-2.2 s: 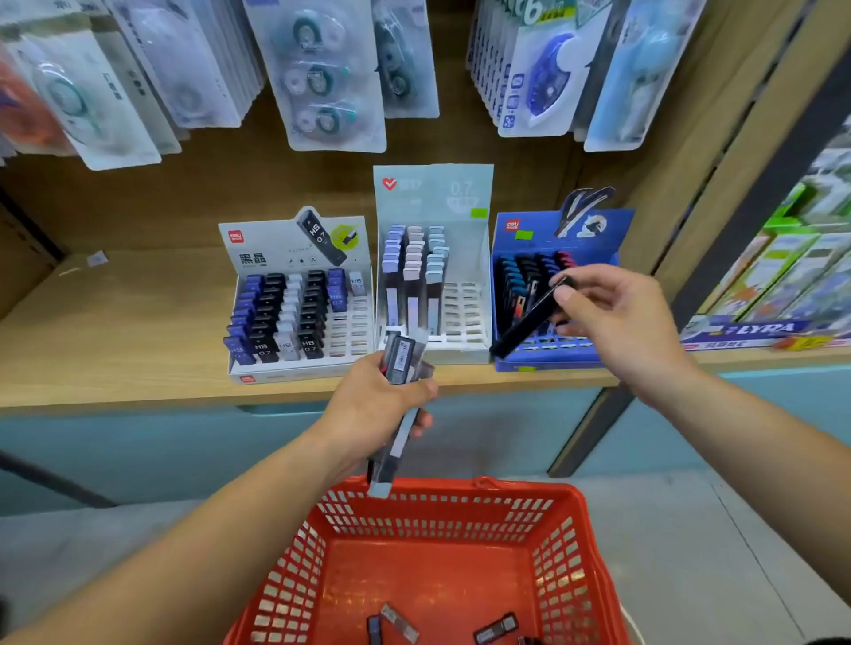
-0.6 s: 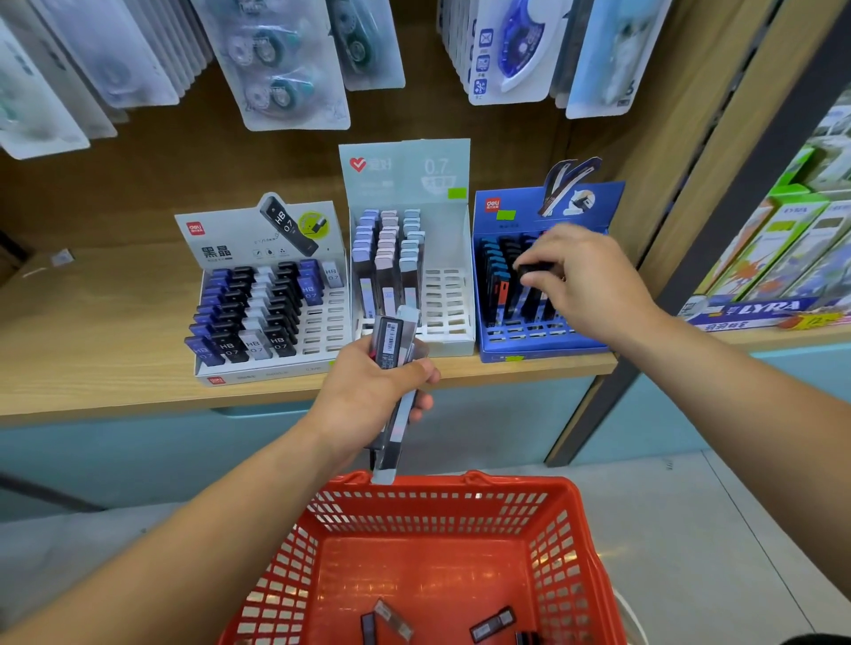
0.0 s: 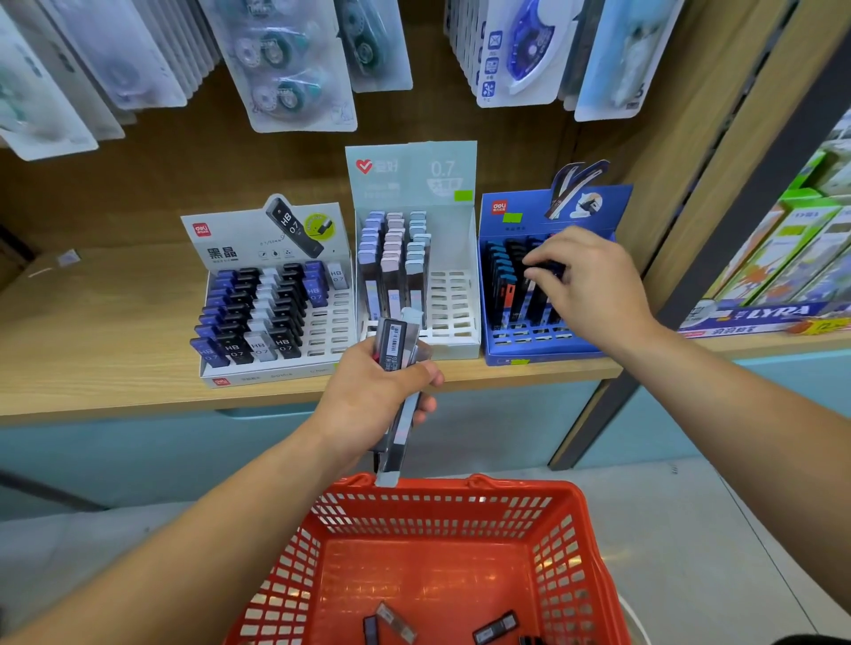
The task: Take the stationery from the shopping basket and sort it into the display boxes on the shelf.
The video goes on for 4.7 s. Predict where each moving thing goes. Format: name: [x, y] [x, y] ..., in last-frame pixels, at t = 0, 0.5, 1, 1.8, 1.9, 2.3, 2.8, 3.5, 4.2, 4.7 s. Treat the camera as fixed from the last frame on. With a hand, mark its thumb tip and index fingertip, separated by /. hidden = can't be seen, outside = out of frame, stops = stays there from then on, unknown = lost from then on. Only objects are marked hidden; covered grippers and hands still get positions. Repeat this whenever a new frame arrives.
long light-blue lead case: [403, 423] [415, 424] [420, 406] [412, 410] [407, 411] [436, 304] [426, 293] [408, 305] [409, 296] [410, 289]
long grey lead case: hidden hidden hidden hidden hidden hidden hidden hidden [348, 405] [384, 365]
bunch of lead cases: [395, 395] [402, 395] [374, 411] [322, 363] [324, 366] [306, 385] [295, 393] [300, 393] [340, 401] [326, 396]
left hand: [434, 365]/[426, 353] [445, 359]/[441, 354] [427, 378]/[431, 371] [363, 331]/[356, 334] [366, 331]/[358, 336] [350, 357]/[345, 363] [339, 359]/[333, 364] [341, 361]/[337, 366] [389, 375]/[384, 375] [375, 349]/[385, 354]
right hand: [531, 266]/[525, 254] [492, 287]/[480, 277] [454, 318]/[436, 313] [412, 398]/[401, 380] [411, 409]/[393, 370] [438, 302]/[430, 231] [442, 269]/[451, 248] [426, 279]/[409, 269] [372, 334]/[373, 333] [421, 316]/[417, 314]

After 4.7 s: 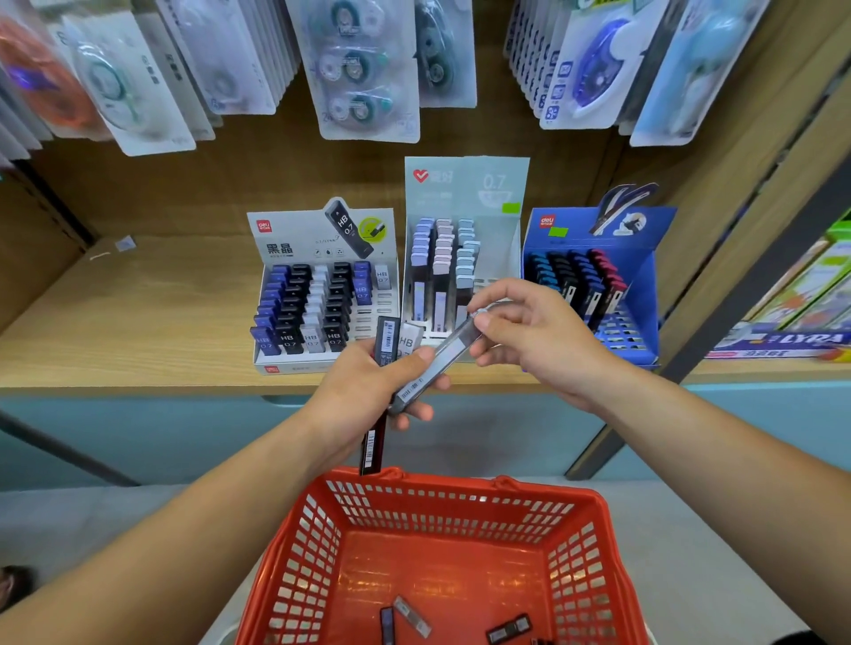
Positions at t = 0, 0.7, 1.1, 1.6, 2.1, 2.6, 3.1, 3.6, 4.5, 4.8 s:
long grey lead case: [437, 363] [475, 349] [505, 342] [533, 288] [519, 220] [494, 245] [492, 248] [485, 250] [483, 238] [483, 238]
short white HB lead case: [410, 340] [436, 339] [465, 338] hidden hidden hidden hidden hidden [443, 356] [473, 358]
short black HB lead case: hidden hidden hidden hidden hidden hidden hidden hidden [418, 350] [389, 364]
long dark-red lead case: hidden hidden hidden hidden hidden hidden hidden hidden [362, 484] [353, 506]
bunch of lead cases: [382, 388] [407, 383] [434, 382] [450, 299] [446, 222] [440, 223] [440, 220] [439, 218] [396, 401] [373, 423]
left hand: [431, 348]/[436, 353] [457, 353]/[450, 364] [484, 345]/[483, 358] [478, 297]/[474, 310] [471, 229]/[467, 232] [463, 230]/[457, 231] [462, 227]/[457, 230] [462, 227]/[457, 231] [469, 371]/[466, 378] [440, 378]/[439, 383]
right hand: [475, 320]/[471, 317] [506, 319]/[508, 288] [524, 300]/[526, 306] [566, 267]/[574, 235] [522, 193]/[525, 180] [495, 221]/[494, 209] [495, 222]/[494, 211] [491, 215]/[488, 213] [447, 335]/[434, 322] [503, 333]/[489, 319]

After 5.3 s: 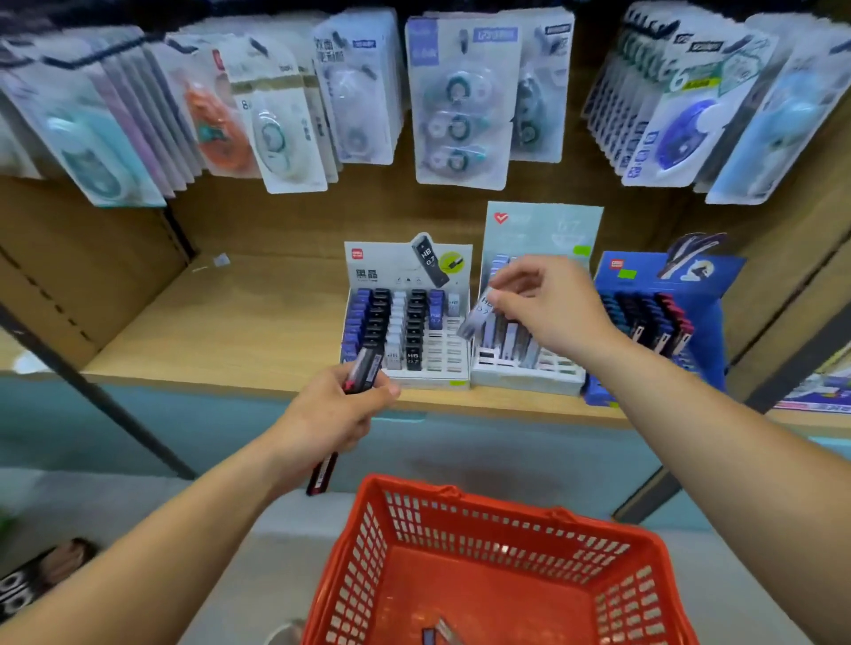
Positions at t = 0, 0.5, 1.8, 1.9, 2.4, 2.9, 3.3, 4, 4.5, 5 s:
short white HB lead case: [476, 317] [449, 299] [451, 307] stops
short black HB lead case: [371, 370] [372, 349] [364, 346] [364, 347] [382, 346] [431, 349] [433, 362] [480, 358] [458, 348] [453, 352]
short white HB lead case: [358, 368] [358, 347] [346, 344] [345, 344] [358, 341] [375, 333] [387, 333] [361, 358] [356, 368] [368, 362]
long dark-red lead case: [327, 463] [321, 442] [312, 444] [311, 445] [327, 446] [359, 408] [365, 409] [338, 439] [327, 439] [340, 437]
bunch of lead cases: [348, 406] [349, 385] [342, 377] [341, 377] [355, 378] [363, 383] [370, 384] [347, 402] [339, 407] [350, 404]
left hand: [398, 387]/[384, 391] [385, 363]/[370, 381] [375, 357]/[371, 370] [375, 358]/[371, 370] [395, 357]/[392, 365] [414, 342]/[415, 348] [423, 361]/[424, 326] [377, 379]/[383, 376] [373, 375]/[388, 370] [382, 370]/[376, 364]
right hand: [487, 296]/[488, 289] [448, 284]/[450, 281] [453, 290]/[449, 287] [454, 289]/[451, 285] [418, 276]/[413, 279] [464, 348]/[462, 342] [450, 380]/[445, 346] [486, 344]/[488, 333] [466, 343]/[466, 332] [458, 344]/[452, 340]

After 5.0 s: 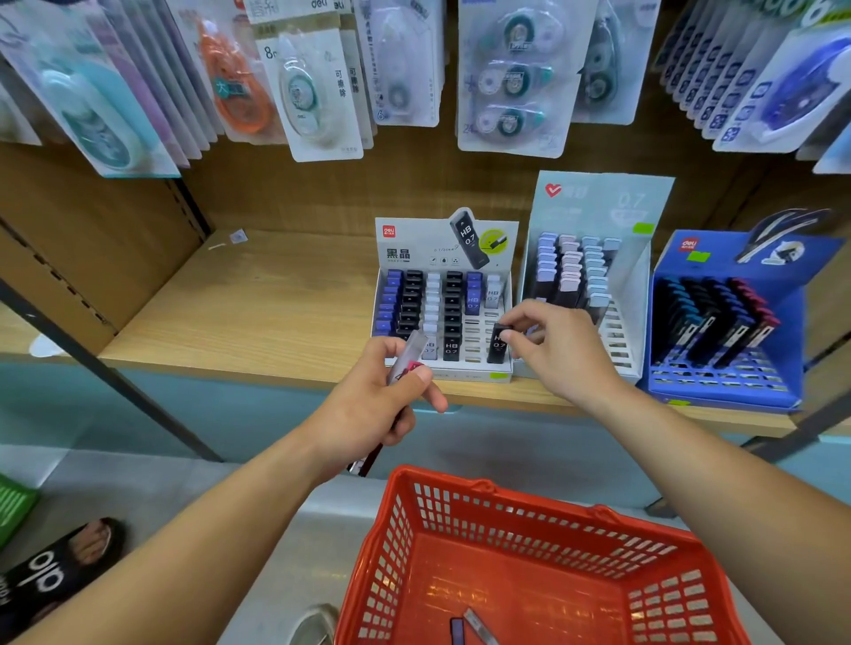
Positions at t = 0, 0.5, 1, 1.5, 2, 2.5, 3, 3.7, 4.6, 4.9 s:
short white HB lead case: [408, 355] [431, 360] [486, 350] [498, 364] [529, 300] [493, 286] [495, 297] [494, 301] stops
long dark-red lead case: [379, 439] [389, 429] [411, 395] [443, 379] [428, 381] [404, 381] [396, 381] [417, 367] [651, 387] [716, 403]
left hand: [425, 365]/[417, 357] [437, 374]/[438, 371] [464, 359]/[464, 357] [497, 354]/[491, 360] [449, 351]/[464, 338] [426, 348]/[429, 348] [417, 350]/[422, 349] [421, 357]/[444, 338] [602, 391]/[618, 411] [691, 443]/[677, 422]
right hand: [504, 334]/[498, 329] [475, 328]/[465, 332] [507, 320]/[499, 326] [528, 374]/[534, 383] [530, 303]/[526, 272] [496, 270]/[495, 261] [498, 286]/[497, 280] [487, 272]/[481, 262] [696, 334]/[693, 358] [753, 370]/[742, 351]

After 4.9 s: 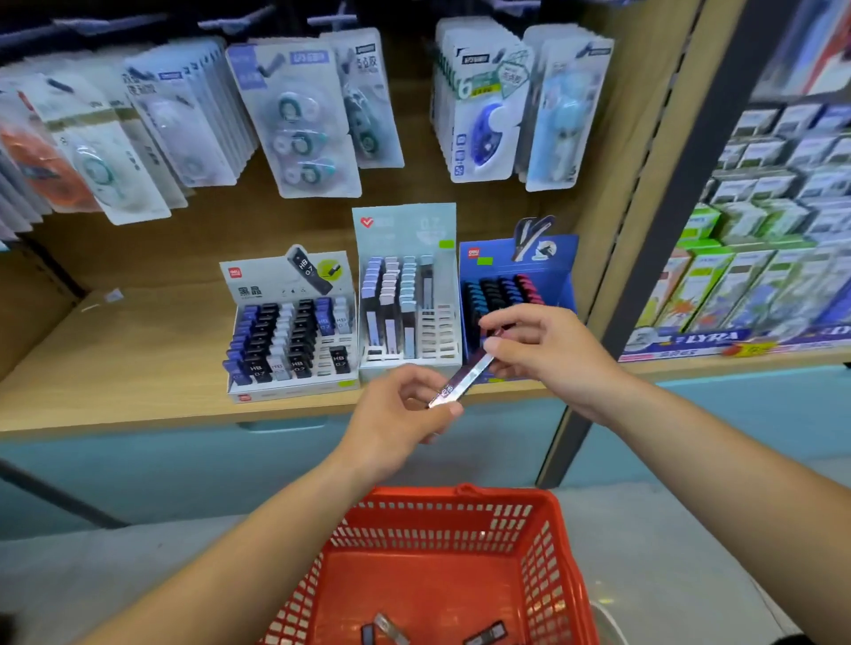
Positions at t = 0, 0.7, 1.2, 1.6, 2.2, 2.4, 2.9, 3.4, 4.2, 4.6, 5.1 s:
long dark-red lead case: [468, 371] [558, 348] [545, 325] [544, 329] [534, 324] [536, 326] [542, 327] [545, 329] [535, 325] [539, 324] [530, 325]
left hand: [457, 406]/[447, 392] [516, 386]/[512, 375] [486, 322]/[482, 293] [480, 341]/[481, 293] [477, 342]/[483, 292] [474, 343]/[482, 292] [475, 343]/[483, 292] [474, 342]/[483, 292] [511, 339]/[521, 284] stops
right hand: [485, 342]/[480, 328] [574, 330]/[571, 328] [557, 316]/[548, 314] [555, 322]/[541, 315] [547, 308]/[533, 295] [556, 311]/[542, 300] [564, 316]/[554, 309] [569, 320]/[558, 311] [542, 316]/[530, 302] [543, 310]/[538, 301] [542, 324]/[537, 303]

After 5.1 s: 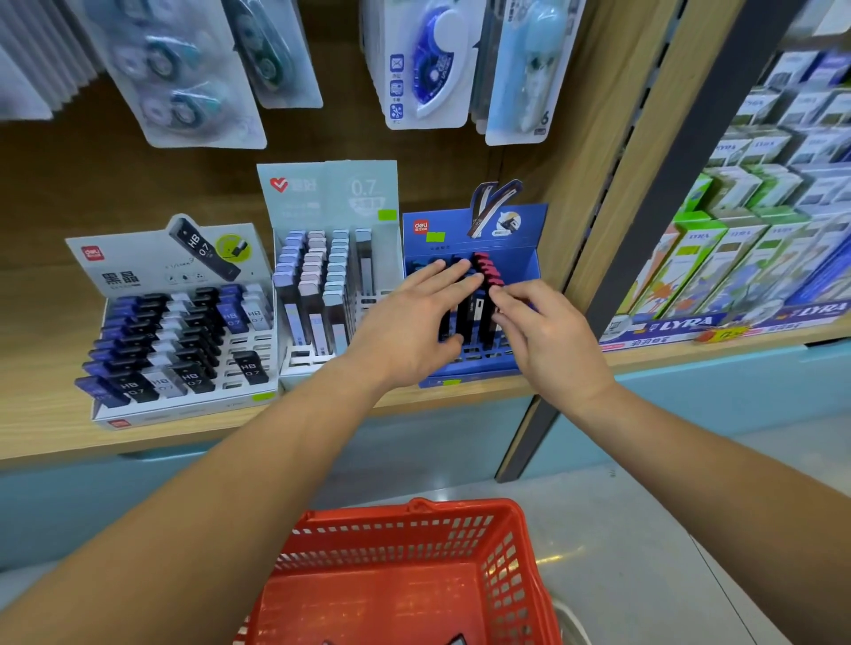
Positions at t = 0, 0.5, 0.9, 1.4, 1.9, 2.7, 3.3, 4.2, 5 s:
bunch of dark lead cases: hidden outside outside outside outside outside outside [377, 639] [365, 639]
left hand: [464, 331]/[480, 263] [391, 467]/[383, 421] outside outside outside outside outside [369, 608]/[375, 607] [375, 634]/[362, 615]
right hand: [504, 315]/[499, 289] [482, 410]/[489, 376] outside/[442, 640] outside outside outside outside outside/[364, 619] outside/[359, 630]

